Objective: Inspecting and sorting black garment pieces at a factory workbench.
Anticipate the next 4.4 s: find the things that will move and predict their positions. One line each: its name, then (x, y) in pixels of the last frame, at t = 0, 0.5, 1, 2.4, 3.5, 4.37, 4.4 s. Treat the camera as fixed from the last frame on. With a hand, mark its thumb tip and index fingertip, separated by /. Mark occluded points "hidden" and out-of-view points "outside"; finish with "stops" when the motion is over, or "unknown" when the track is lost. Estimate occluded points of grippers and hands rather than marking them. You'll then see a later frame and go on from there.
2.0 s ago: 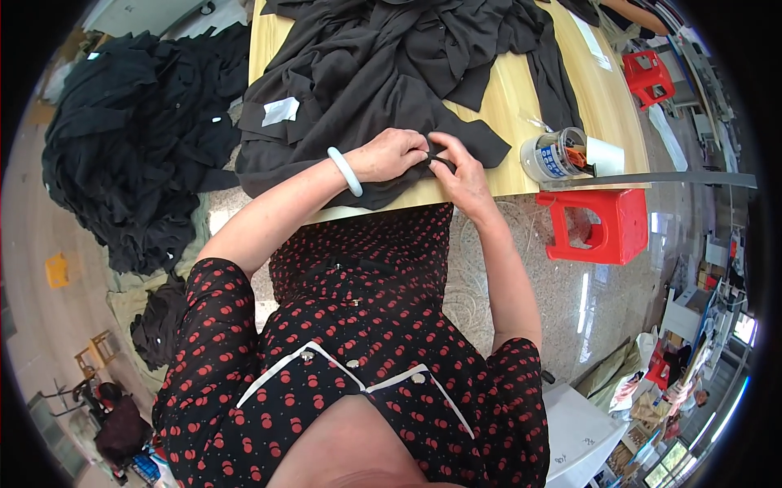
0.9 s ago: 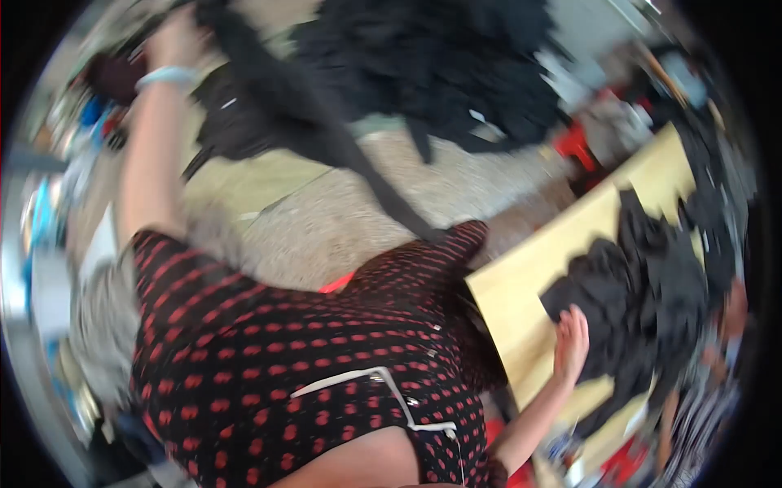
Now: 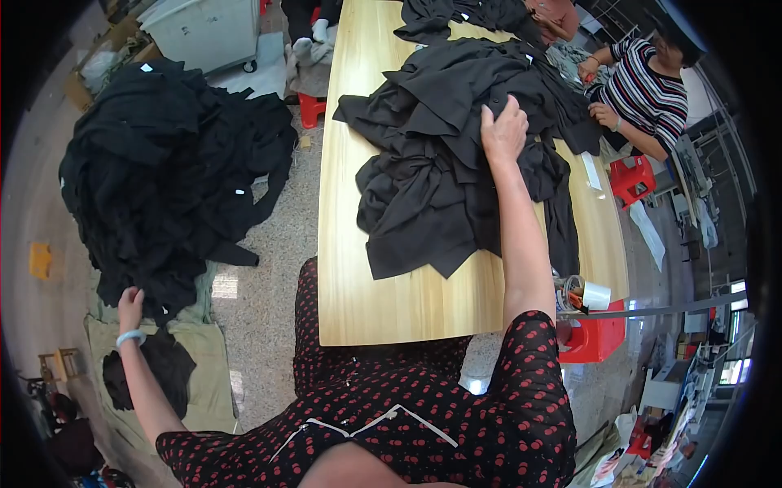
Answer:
black shirt: (464, 98) (465, 106) (471, 324) (431, 273) (418, 262) stops
left hand: (140, 293)/(137, 292) (221, 252)/(217, 242) (389, 237)/(424, 204) (403, 234)/(395, 227) (431, 291)/(421, 288) stops
right hand: (474, 105)/(507, 99) (419, 100)/(413, 97) (608, 288)/(590, 258) (563, 271)/(560, 258) (441, 310)/(438, 304) (441, 296)/(441, 288) (442, 296)/(441, 288)

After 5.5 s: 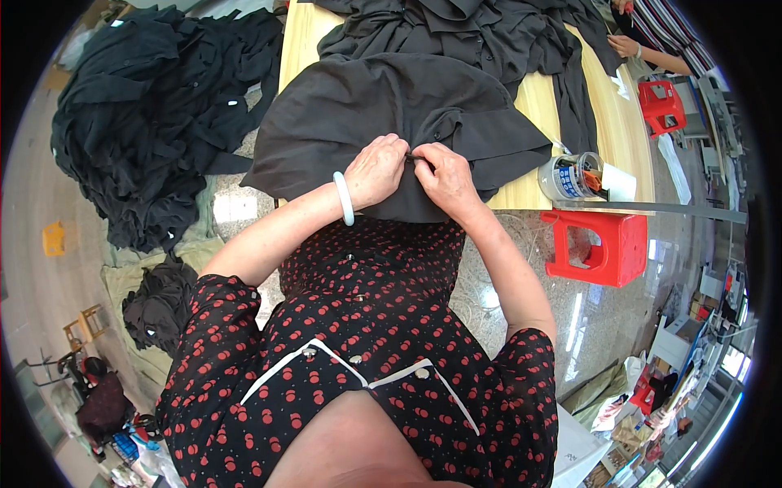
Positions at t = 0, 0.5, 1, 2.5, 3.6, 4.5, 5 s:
black shirt: (391, 124) (396, 127) (401, 130) (407, 125) (401, 128) (404, 139) (407, 139)
left hand: (398, 158)/(401, 153) (400, 165)/(396, 158) (429, 144)/(421, 137) (438, 141)/(430, 142) (434, 150)/(428, 149) (467, 138)/(445, 129) (443, 139)/(442, 135)
right hand: (423, 160)/(420, 152) (435, 171)/(439, 161) (449, 164)/(449, 158) (456, 155)/(451, 150) (449, 155)/(450, 148) (469, 181)/(468, 164) (471, 182)/(471, 172)

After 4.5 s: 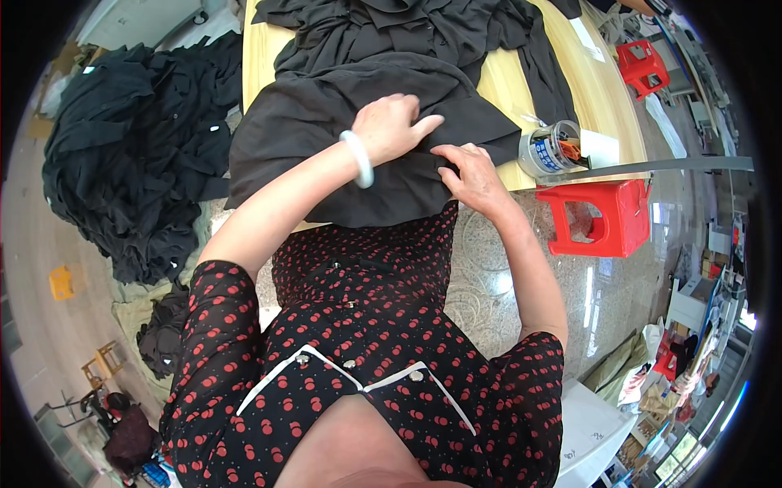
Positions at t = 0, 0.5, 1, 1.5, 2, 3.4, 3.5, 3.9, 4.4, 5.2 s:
left hand: (432, 128)/(409, 124) (411, 133)/(410, 130) (419, 135)/(414, 131) (425, 114)/(420, 112) (465, 80)/(462, 87) (434, 144)/(421, 137) (438, 142)/(425, 134) (444, 131)/(435, 126) (439, 124)/(426, 121) (426, 115)/(413, 115)
right hand: (442, 172)/(439, 155) (446, 172)/(444, 162) (450, 171)/(450, 164) (459, 160)/(456, 153) (454, 158)/(455, 149) (454, 144)/(454, 139) (457, 146)/(457, 142) (464, 140)/(461, 134) (470, 141)/(465, 133) (471, 136)/(466, 127)

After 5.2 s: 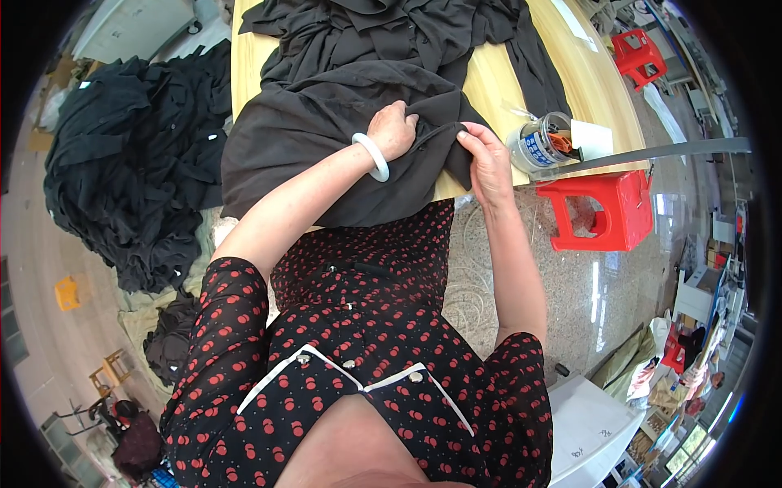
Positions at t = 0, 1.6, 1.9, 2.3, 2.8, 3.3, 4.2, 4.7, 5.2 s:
black shirt: (354, 137) (354, 137) (350, 137) (329, 148) (192, 239) (121, 362) hidden hidden hidden
left hand: (416, 115)/(404, 116) (427, 136)/(418, 134) (428, 141)/(421, 136) (414, 180)/(416, 152) (162, 261)/(156, 239) (84, 398)/(84, 416) outside outside (369, 16)/(361, 22)
right hand: (461, 134)/(456, 125) (445, 140)/(444, 132) (438, 148)/(437, 135) (432, 169)/(429, 162) (360, 137)/(351, 132) (390, 233)/(389, 221) (392, 209)/(397, 203) (385, 96)/(382, 101) outside

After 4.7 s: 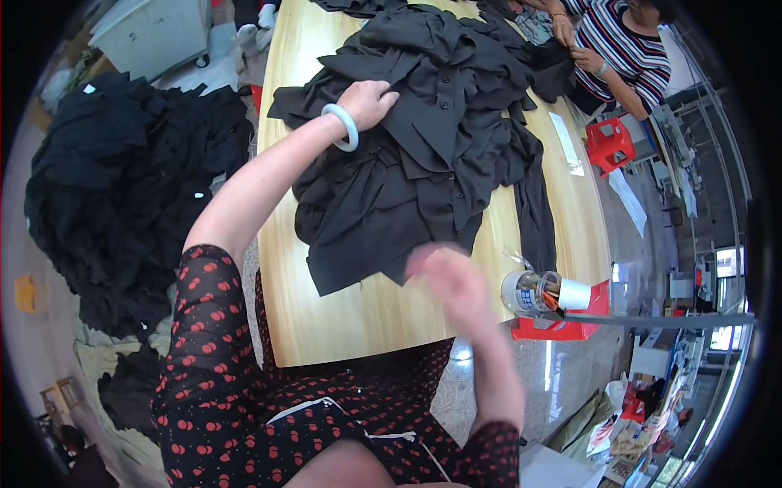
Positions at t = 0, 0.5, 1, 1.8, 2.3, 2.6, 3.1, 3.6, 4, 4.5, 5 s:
black shirt: (422, 98) (405, 89) (358, 91) (345, 291) (364, 304) (364, 286) (358, 263) (350, 258) (357, 250) (360, 246) (364, 316)
left hand: (397, 95)/(385, 97) (414, 155)/(402, 157) (305, 72)/(309, 37) (302, 361)/(304, 332) (368, 358)/(367, 320) (309, 339)/(303, 304) (318, 322)/(309, 297) (328, 318)/(316, 297) (339, 325)/(328, 300) (337, 335)/(333, 286) (252, 315)/(246, 288)
right hand: (430, 271)/(422, 269) (440, 51)/(462, 54) (374, 149)/(410, 137) (506, 301)/(505, 289) (491, 328)/(489, 318) (476, 292)/(471, 275) (381, 79)/(451, 76) (481, 77)/(490, 72) (506, 156)/(517, 158) (481, 136)/(493, 128) (577, 315)/(575, 167)

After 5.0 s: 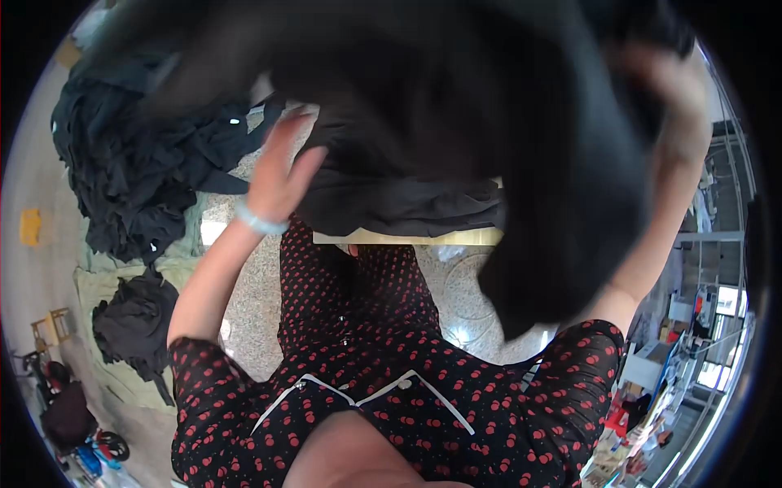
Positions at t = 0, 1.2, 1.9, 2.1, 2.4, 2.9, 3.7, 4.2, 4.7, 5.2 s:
black shirt: (452, 122) (250, 390) (380, 298) (370, 290) (370, 290) (370, 290) (370, 290) (370, 290) hidden hidden
black shirt: hidden (489, 42) (489, 42) (489, 42) (490, 33) (498, 34) (480, 33) (322, 68) (382, 376) (425, 334)
left hand: (307, 171)/(306, 147) (272, 261)/(290, 271) (367, 296)/(356, 275) (371, 298)/(349, 269) (353, 277)/(329, 265) (352, 273)/(336, 266) (356, 261)/(347, 249) (245, 210)/(222, 173) (303, 311)/(314, 270) (296, 351)/(300, 311)
right hand: (605, 58)/(584, 8) (199, 403)/(167, 392) (471, 254)/(468, 228) (468, 94)/(472, 86) (445, 37)/(470, 25) (455, 10)/(458, 14) outside unknown

